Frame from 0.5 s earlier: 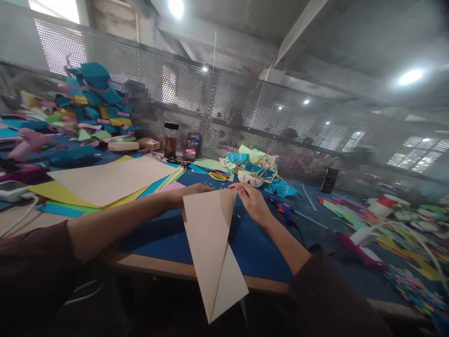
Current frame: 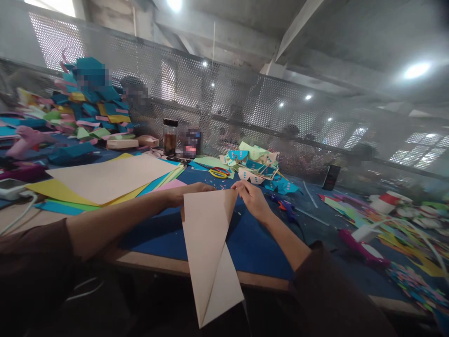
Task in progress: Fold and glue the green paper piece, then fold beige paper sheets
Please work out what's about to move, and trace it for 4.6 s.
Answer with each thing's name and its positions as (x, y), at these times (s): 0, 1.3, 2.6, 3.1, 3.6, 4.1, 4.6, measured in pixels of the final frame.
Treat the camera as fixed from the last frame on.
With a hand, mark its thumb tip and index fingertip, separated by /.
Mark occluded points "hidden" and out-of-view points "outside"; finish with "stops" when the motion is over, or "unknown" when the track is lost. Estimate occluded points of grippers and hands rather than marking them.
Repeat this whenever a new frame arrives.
folded beige paper sheet: (210, 251) (215, 242) (212, 244) (210, 252) (208, 258) stops
left hand: (216, 207)/(219, 204) (222, 205)/(226, 208) (227, 188)/(224, 191) (227, 189)/(225, 192) (221, 194)/(224, 196) stops
right hand: (237, 182)/(232, 191) (236, 200)/(235, 200) (230, 188)/(229, 187) (228, 189)/(229, 192) (229, 195)/(227, 197) stops

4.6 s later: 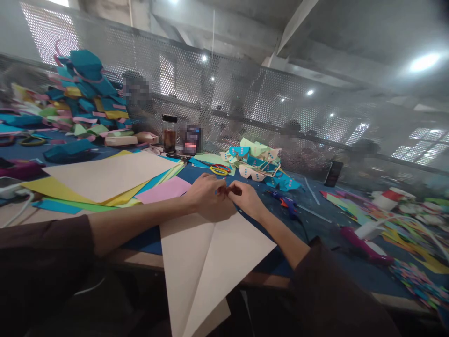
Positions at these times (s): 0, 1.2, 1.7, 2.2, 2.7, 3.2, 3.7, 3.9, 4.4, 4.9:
folded beige paper sheet: (208, 258) (214, 241) stops

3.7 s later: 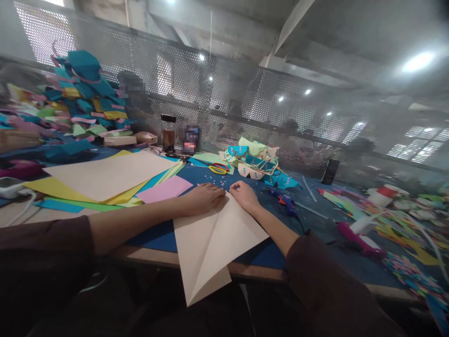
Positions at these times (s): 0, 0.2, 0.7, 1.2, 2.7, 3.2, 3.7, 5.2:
left hand: (221, 198)/(225, 197) (220, 198)/(225, 198) (220, 198)/(225, 198) (219, 198)/(225, 197) (218, 198)/(224, 198) (219, 198)/(225, 198) (218, 197)/(226, 197) (218, 185)/(220, 178)
right hand: (232, 191)/(231, 189) (230, 191)/(229, 189) (231, 192)/(229, 188) (230, 191)/(229, 187) (230, 191)/(229, 187) (230, 191)/(229, 187) (229, 189)/(229, 185) (225, 183)/(225, 178)

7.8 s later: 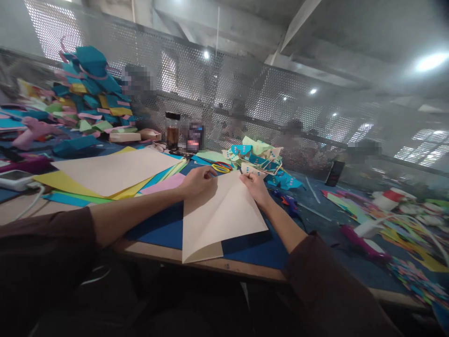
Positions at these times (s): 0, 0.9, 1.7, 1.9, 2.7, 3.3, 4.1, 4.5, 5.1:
folded beige paper sheet: (219, 213) (215, 224) (212, 225) (209, 227) (210, 227) (210, 230) (212, 227) (212, 225) (226, 197)
right hand: (240, 175)/(239, 179) (233, 186)/(234, 187) (230, 181)/(230, 178) (229, 181)/(229, 179) (231, 179)/(229, 183) (227, 182)/(228, 185) (229, 176)/(224, 184) (231, 176)/(228, 185) (251, 167)/(250, 173)

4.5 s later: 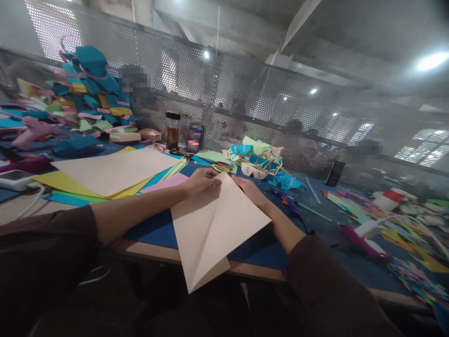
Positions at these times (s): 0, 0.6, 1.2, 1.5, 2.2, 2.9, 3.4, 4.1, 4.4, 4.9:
folded beige paper sheet: (212, 225) (226, 197) (228, 197) (230, 197) (229, 196) (212, 195) (211, 197) (205, 207) stops
left hand: (222, 183)/(220, 181) (210, 166)/(210, 167) (215, 169)/(213, 168) (215, 172)/(214, 169) (215, 171)/(212, 171) (210, 176)/(210, 172) (222, 173)/(225, 179) (217, 194)/(222, 195) (220, 202)/(224, 199) (214, 212)/(224, 200)
right hand: (231, 176)/(228, 185) (251, 167)/(250, 172) (249, 173)/(248, 170) (252, 173)/(253, 170) (253, 166)/(254, 156) (246, 177)/(245, 178) (242, 184)/(242, 187) (235, 192)/(237, 188) (230, 196)/(232, 192) (235, 196)/(233, 192)

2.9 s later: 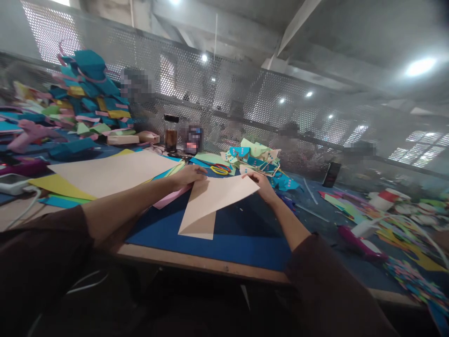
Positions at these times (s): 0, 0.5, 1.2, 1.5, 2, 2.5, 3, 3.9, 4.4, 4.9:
folded beige paper sheet: (211, 198) (210, 199) (204, 209) (203, 210) (202, 211) (204, 209) stops
left hand: (209, 179)/(208, 174) (221, 175)/(223, 181) (216, 196)/(220, 197) (219, 204)/(223, 201) (213, 214)/(223, 202) (200, 219)/(223, 204) (198, 222)/(222, 203) stops
right hand: (244, 179)/(243, 180) (240, 186)/(241, 189) (234, 194)/(236, 190) (229, 198)/(230, 194) (234, 198)/(232, 194) (238, 196)/(234, 194) (244, 194)/(236, 191) (244, 191)/(237, 190) (249, 191)/(240, 188) (249, 189)/(241, 187)

